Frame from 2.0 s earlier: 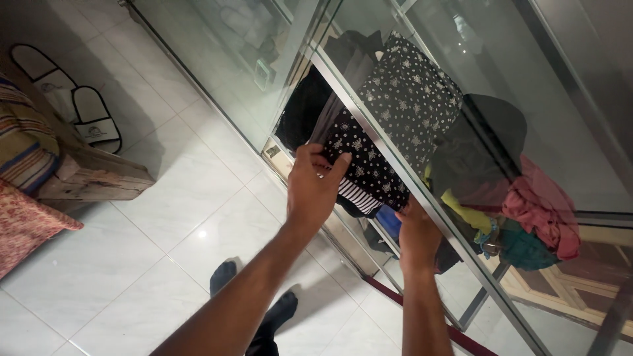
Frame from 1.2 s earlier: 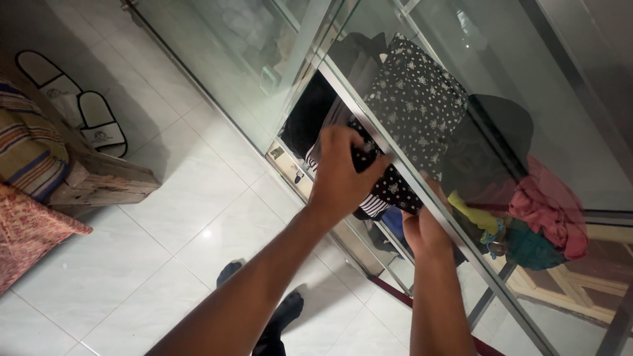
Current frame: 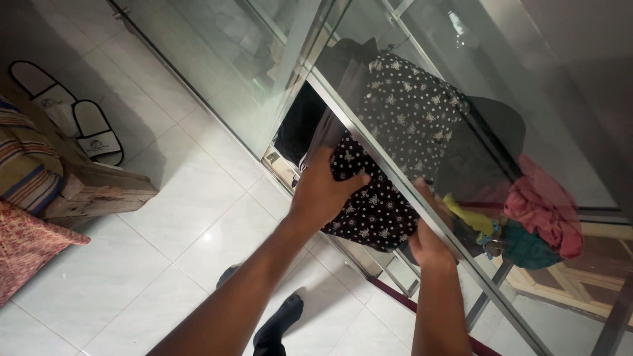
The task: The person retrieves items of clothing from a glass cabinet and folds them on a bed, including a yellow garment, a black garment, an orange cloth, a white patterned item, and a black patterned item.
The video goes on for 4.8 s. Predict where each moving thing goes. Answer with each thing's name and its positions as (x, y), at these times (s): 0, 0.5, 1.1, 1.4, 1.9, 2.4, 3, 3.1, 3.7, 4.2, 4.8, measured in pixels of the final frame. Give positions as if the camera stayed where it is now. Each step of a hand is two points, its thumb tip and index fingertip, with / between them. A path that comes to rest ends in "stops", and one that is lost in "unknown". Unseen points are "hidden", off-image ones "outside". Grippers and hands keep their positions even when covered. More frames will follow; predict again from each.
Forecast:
black floral patterned garment: (396, 150) (397, 146) (406, 130) (398, 133) (393, 136) (377, 171) (351, 244) (344, 255) outside hidden hidden
left hand: (367, 178)/(339, 157) (388, 145)/(380, 142) (399, 92)/(385, 81) (394, 91)/(389, 93) (389, 119)/(387, 105) (364, 158)/(342, 137) (350, 228)/(336, 205) (337, 242)/(323, 214) outside unknown
right hand: (418, 182)/(407, 188) (440, 164)/(427, 155) (446, 134)/(454, 136) (434, 131)/(445, 137) (435, 144)/(440, 151) (410, 174)/(405, 182) (397, 222)/(386, 211) (394, 230)/(379, 214) outside unknown

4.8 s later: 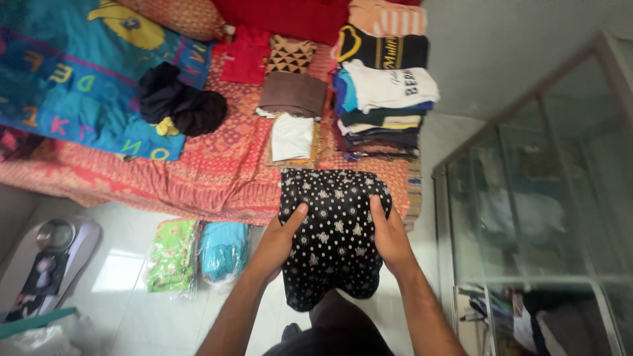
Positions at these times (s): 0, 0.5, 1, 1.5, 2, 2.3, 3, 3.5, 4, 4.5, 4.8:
black floral patterned garment: (332, 235) (298, 158) (271, 126) (229, 102) (233, 110) (236, 113) (229, 114) (228, 112) (231, 114) (220, 117) (209, 116)
bundle of dark and yellow clothes: (180, 102) (180, 102) (180, 102) (180, 102) (180, 102) (180, 102) (180, 103) (177, 82) (172, 59) stops
left hand: (303, 207)/(311, 207) (264, 144)/(273, 147) (242, 111)/(250, 115) (207, 86)/(220, 98) (210, 99)/(220, 113) (191, 96)/(187, 113) (200, 110)/(182, 121) (187, 77)/(172, 78) (189, 52)/(170, 49) (197, 103)/(218, 113) (182, 102)/(202, 109)
right hand: (376, 197)/(362, 190) (323, 120)/(318, 117) (292, 88)/(298, 79) (251, 80)/(261, 85) (250, 94)/(261, 99) (252, 95)/(260, 100) (242, 101)/(250, 105) (241, 97)/(250, 102) (243, 101)/(252, 105) (233, 101)/(245, 106) (225, 102)/(237, 107)

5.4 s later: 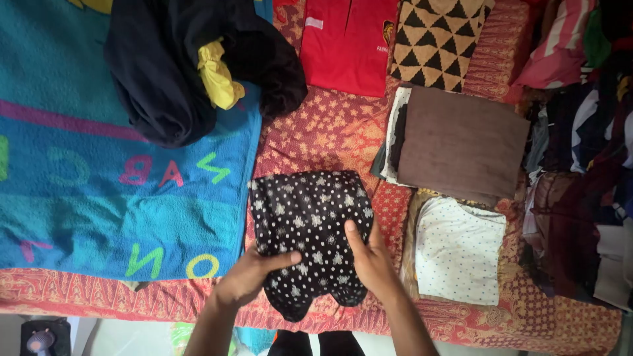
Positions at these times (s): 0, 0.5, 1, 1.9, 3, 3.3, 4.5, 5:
black floral patterned garment: (312, 240) (296, 228) (295, 229) (308, 209) (310, 226) (310, 227) (373, 234) (371, 234)
left hand: (297, 254)/(295, 234) (275, 234)/(265, 207) (287, 245)/(292, 239) (290, 259)/(331, 234) (264, 277)/(270, 271) (272, 267)/(271, 256) (396, 272)/(382, 242) (291, 272)/(283, 251)
right hand: (352, 224)/(370, 206) (314, 233)/(343, 204) (314, 236)/(346, 215) (371, 181)/(335, 174) (349, 259)/(368, 231) (362, 264)/(375, 243) (484, 243)/(478, 236) (482, 240)/(482, 237)

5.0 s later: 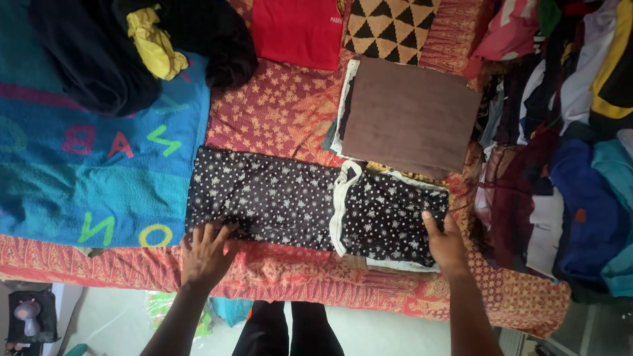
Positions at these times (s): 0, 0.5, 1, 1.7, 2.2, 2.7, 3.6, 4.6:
black floral patterned garment: (318, 208) (321, 207) (319, 207) (316, 205) (313, 205) (311, 204) (237, 206) (249, 198)
left hand: (239, 244)/(234, 224) (327, 225)/(307, 210) (363, 199)/(343, 215) (340, 199)/(316, 197) (336, 200)/(316, 207) (353, 209)/(335, 187) (281, 213)/(271, 193) (204, 182)/(188, 175)
right hand: (425, 214)/(430, 212) (423, 214)/(426, 215) (434, 211)/(426, 214) (432, 211)/(428, 211) (419, 198)/(426, 193) (419, 205)/(427, 216) (294, 205)/(280, 203) (293, 188)/(314, 187)

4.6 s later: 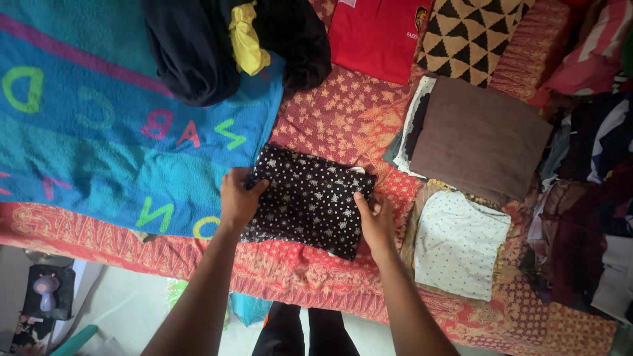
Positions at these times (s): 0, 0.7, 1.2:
black floral patterned garment: (309, 201) (309, 202) (323, 203)
left hand: (268, 179)/(250, 170) (270, 179)/(252, 179) (285, 186)/(275, 192)
right hand: (357, 196)/(372, 197) (341, 205)/(346, 202) (358, 211)/(368, 203)

